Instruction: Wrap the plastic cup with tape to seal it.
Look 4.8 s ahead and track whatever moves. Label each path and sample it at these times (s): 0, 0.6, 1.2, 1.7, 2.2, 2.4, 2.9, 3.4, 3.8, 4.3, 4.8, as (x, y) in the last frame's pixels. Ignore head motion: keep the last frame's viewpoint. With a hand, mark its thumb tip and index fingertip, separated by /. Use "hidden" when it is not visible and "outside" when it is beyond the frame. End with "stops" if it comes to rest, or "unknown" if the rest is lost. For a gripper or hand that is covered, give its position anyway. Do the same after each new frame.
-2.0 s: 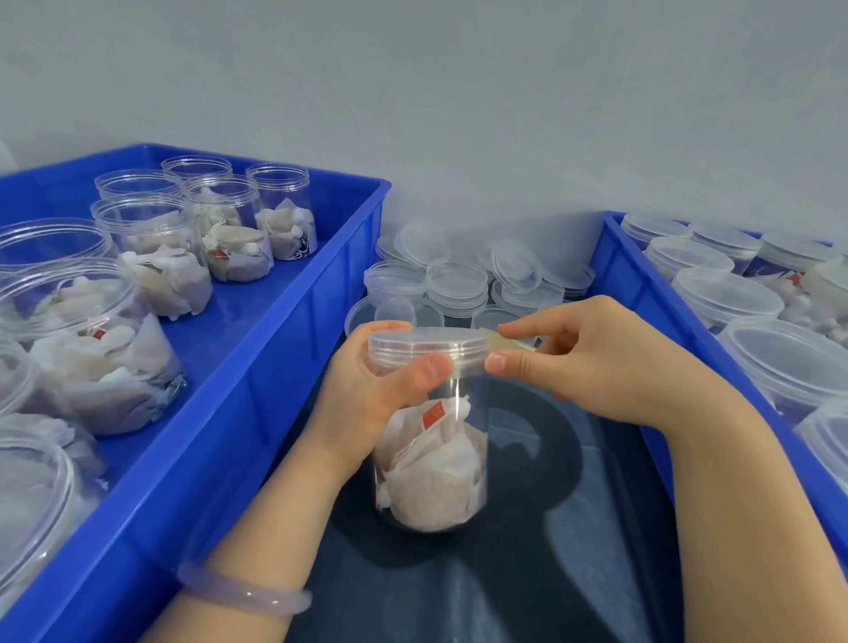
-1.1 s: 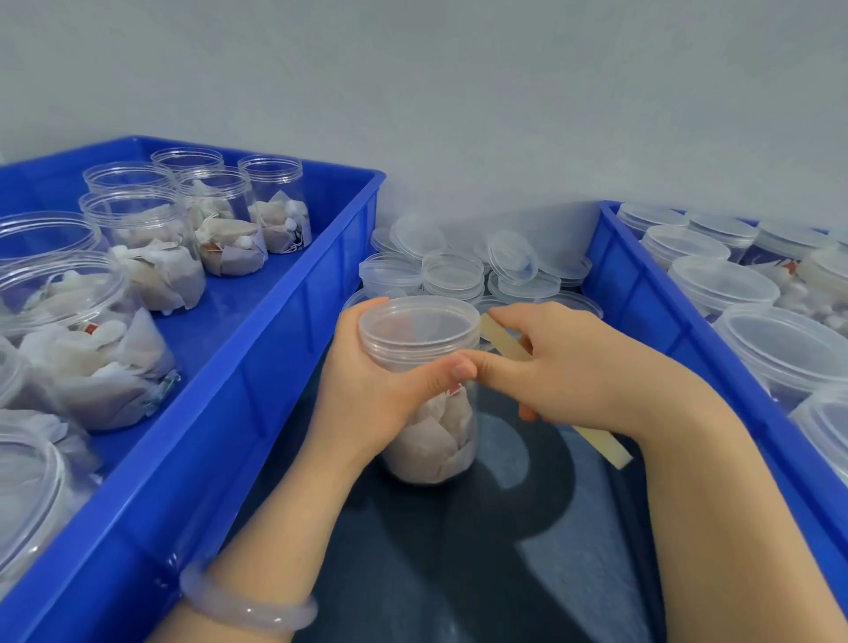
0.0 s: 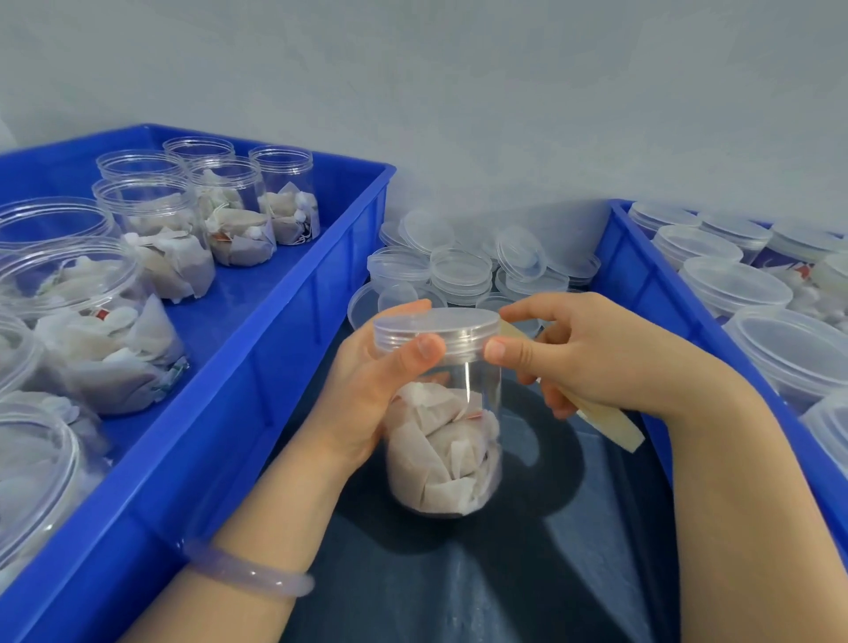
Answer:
clear lidded plastic cup of sachets: (441, 410) (429, 391) (438, 411) (454, 379) (424, 387) (435, 399) (447, 409) (427, 390) (434, 404) (435, 408) (429, 389)
yellowish tape roll: (570, 387) (559, 372) (561, 346) (589, 365) (569, 363) (568, 343) (581, 381) (561, 378) (569, 337) (567, 349) (564, 367)
left hand: (454, 349)/(436, 313) (445, 344)/(421, 302) (458, 355)/(432, 309) (473, 372)/(422, 300) (448, 344)/(397, 286) (459, 356)/(419, 295) (471, 360)/(432, 304) (445, 346)/(375, 271) (455, 356)/(412, 288) (469, 363)/(423, 284) (464, 362)/(386, 261)
right hand: (490, 346)/(477, 310) (472, 346)/(465, 304) (489, 334)/(487, 312) (483, 342)/(495, 288) (466, 366)/(462, 296) (506, 341)/(484, 304) (488, 342)/(478, 298) (455, 365)/(464, 330) (510, 330)/(482, 304) (497, 336)/(480, 290) (462, 362)/(465, 317)

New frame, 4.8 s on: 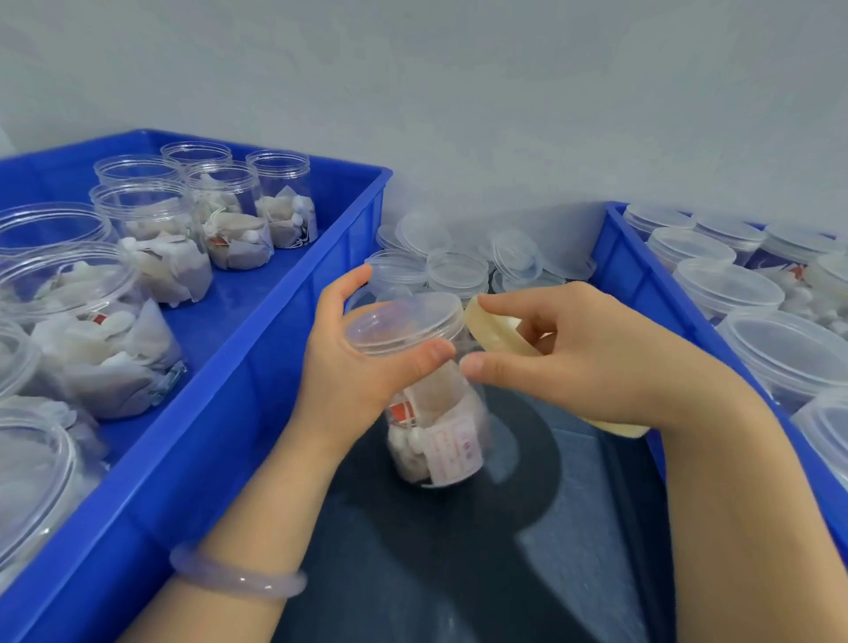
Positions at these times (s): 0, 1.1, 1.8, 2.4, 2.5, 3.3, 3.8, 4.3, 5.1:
yellowish tape roll: (556, 369) (553, 387) (565, 382) (555, 383) (558, 379) (564, 389) (546, 386) (546, 397) (542, 378)
left hand: (459, 365)/(381, 264) (471, 387)/(410, 279) (456, 380)/(411, 285) (456, 394)/(422, 287) (449, 385)/(414, 280) (446, 378)/(409, 286) (450, 365)/(392, 266) (464, 377)/(408, 290) (454, 390)/(409, 296)
right hand: (455, 365)/(459, 319) (443, 366)/(459, 311) (476, 378)/(465, 298) (475, 389)/(473, 297) (475, 377)/(471, 295) (464, 362)/(469, 311) (440, 350)/(459, 305) (446, 363)/(460, 311) (457, 365)/(463, 310)

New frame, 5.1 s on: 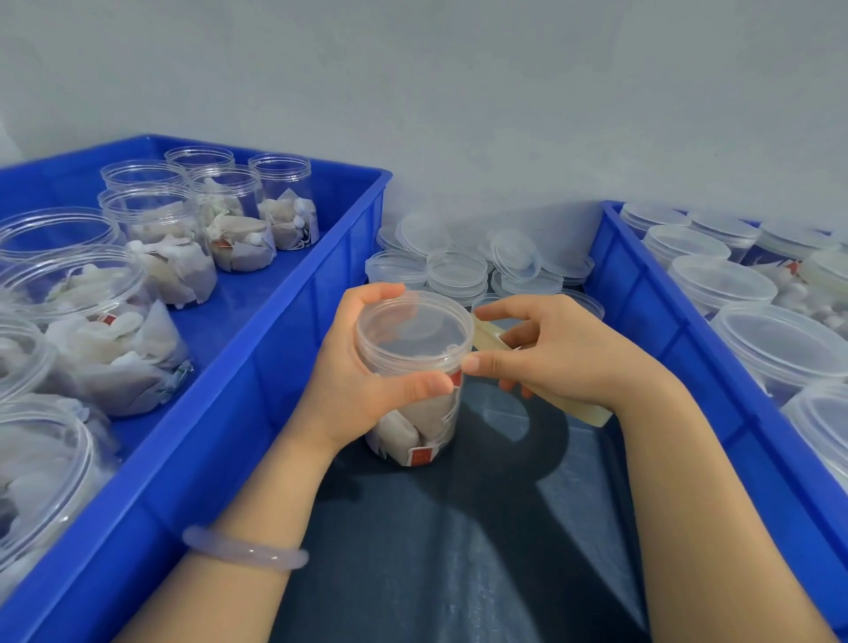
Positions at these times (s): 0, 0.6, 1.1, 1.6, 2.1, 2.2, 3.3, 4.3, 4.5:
clear lidded plastic cup of sachets: (413, 379) (413, 378) (414, 378) (418, 386) (425, 386) (425, 386) (427, 376) (428, 356) (424, 354)
yellowish tape roll: (539, 373) (525, 375) (514, 348) (509, 353) (513, 353) (513, 354) (522, 359) (538, 389) (541, 379)
left hand: (453, 384)/(409, 294) (493, 377)/(491, 296) (481, 358)/(495, 294) (470, 343)/(490, 306) (474, 329)/(512, 319) (472, 331)/(507, 324) (468, 365)/(481, 326) (384, 233)/(384, 212) (362, 295)/(396, 288)
right hand: (456, 360)/(462, 307) (454, 359)/(476, 333) (460, 366)/(471, 366) (471, 364)/(470, 371) (487, 367)/(478, 364) (488, 368)/(479, 365) (497, 362)/(486, 347) (463, 394)/(457, 373) (481, 374)/(479, 327)

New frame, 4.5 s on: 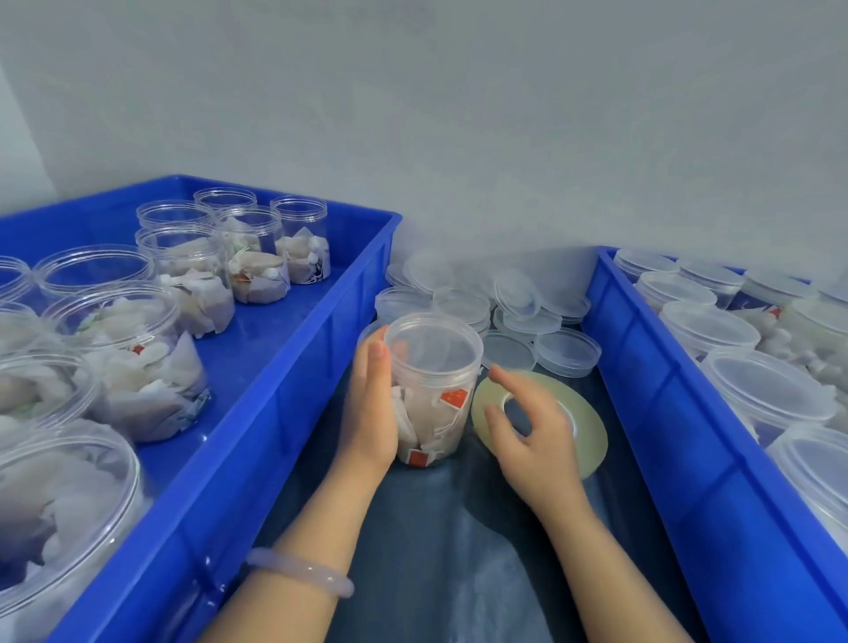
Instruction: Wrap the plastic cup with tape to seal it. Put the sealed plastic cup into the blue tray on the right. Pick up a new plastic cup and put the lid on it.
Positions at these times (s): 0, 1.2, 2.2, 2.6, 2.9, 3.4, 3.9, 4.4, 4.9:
clear lidded plastic cup of sachets: (431, 388) (445, 393) (763, 304) (749, 329) hidden hidden hidden (742, 321) (742, 321)
clear plastic cup of sachets: (253, 256) (253, 256) (253, 256) (253, 256) (253, 256) (266, 239) (281, 256) (449, 213) (440, 397)
left hand: (379, 334)/(407, 326) (404, 333)/(423, 313) (772, 272)/(740, 276) (742, 303)/(745, 299) (637, 250)/(639, 234) (300, 249)/(283, 220) (265, 245)/(259, 239) (462, 122)/(458, 145) (387, 343)/(396, 336)
right hand: (486, 410)/(484, 364) (477, 322)/(461, 326) (818, 271)/(798, 255) (752, 306)/(735, 319) (744, 276)/(735, 278) (322, 247)/(315, 242) (297, 263)/(297, 217) (415, 196)/(508, 139) (404, 422)/(463, 345)

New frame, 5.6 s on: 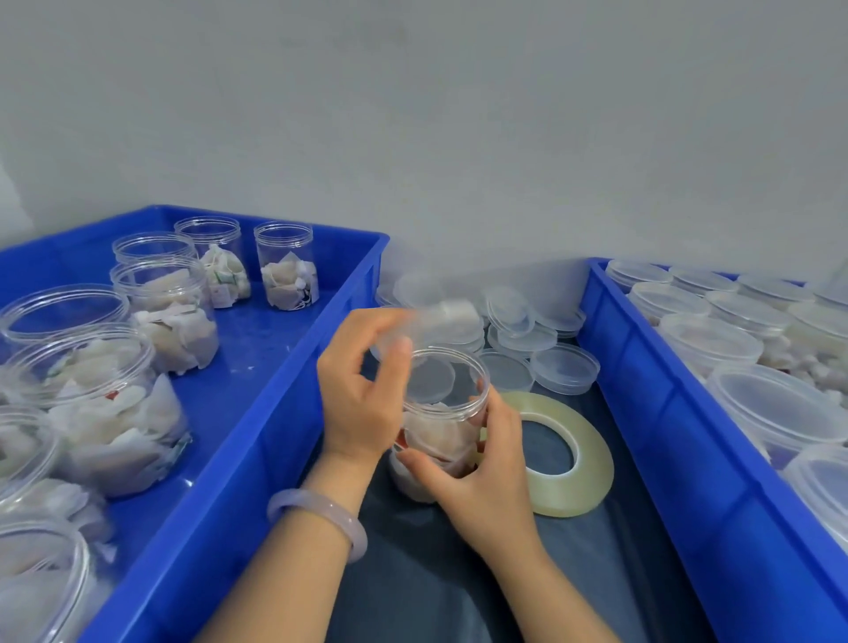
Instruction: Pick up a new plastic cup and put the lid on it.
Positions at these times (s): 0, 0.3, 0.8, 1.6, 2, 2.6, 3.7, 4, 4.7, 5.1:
translucent round plastic lid: (424, 327) (440, 370) (437, 372) (470, 346) (435, 376) stops
left hand: (397, 324)/(417, 314) (434, 373)/(438, 380) (388, 359)/(415, 333) (363, 360)/(410, 346) (368, 366)/(419, 368) (377, 367)/(418, 377) (369, 366)/(421, 372) (367, 366)/(416, 379) (373, 355)/(437, 365) (370, 358)/(428, 372)
right hand: (401, 462)/(464, 373) (401, 457)/(461, 374) (401, 380)/(417, 342) (439, 363)/(450, 316) (404, 411)/(412, 352) (401, 421)/(410, 358) (386, 411)/(407, 369) (388, 403)/(408, 370) (386, 413)/(398, 357) (401, 419)/(395, 351)

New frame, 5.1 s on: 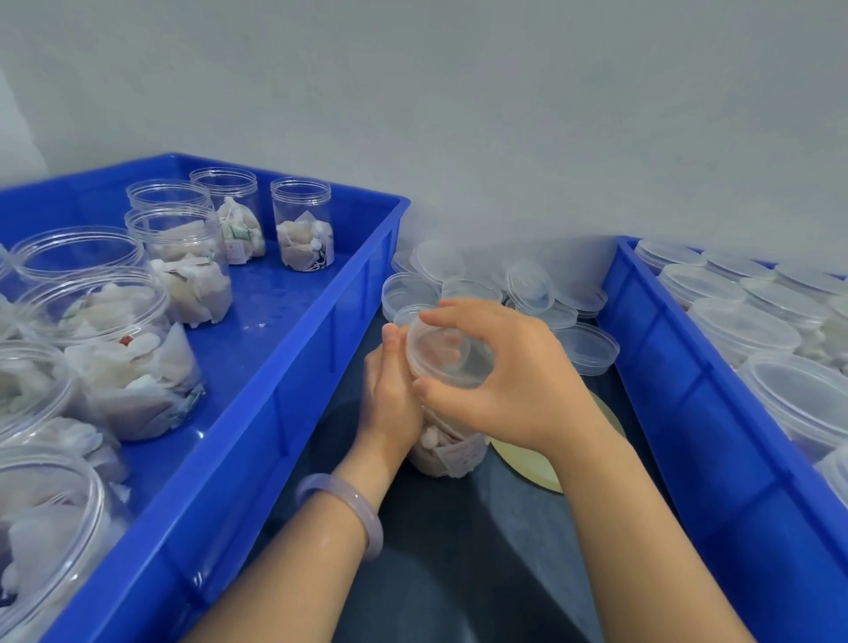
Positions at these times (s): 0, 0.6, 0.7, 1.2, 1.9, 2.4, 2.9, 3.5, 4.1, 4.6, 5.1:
clear plastic cup of sachets: (448, 400) (447, 402) (446, 403) (446, 401) (444, 401) (445, 402) (447, 403) (449, 417) (478, 405) (461, 392) (459, 390)
translucent round plastic lid: (454, 347) (452, 350) (454, 334) (449, 346) (447, 347) (448, 348) (449, 352) (457, 365) (490, 345) (466, 339) (465, 339)
left hand: (389, 320)/(446, 339) (390, 318)/(443, 345) (391, 316)/(442, 350) (388, 321)/(435, 357) (391, 325)/(432, 357) (388, 321)/(452, 344) (385, 328)/(448, 361) (395, 319)/(453, 353) (499, 382)/(485, 327) (492, 424)/(458, 333) (496, 374)/(481, 341)
right hand: (419, 383)/(415, 314) (405, 369)/(412, 311) (424, 334)/(413, 313) (406, 372)/(403, 308) (404, 374)/(403, 311) (394, 355)/(409, 308) (402, 388)/(436, 316) (433, 414)/(414, 326) (452, 396)/(466, 305) (417, 380)/(467, 291) (412, 358)/(491, 289)

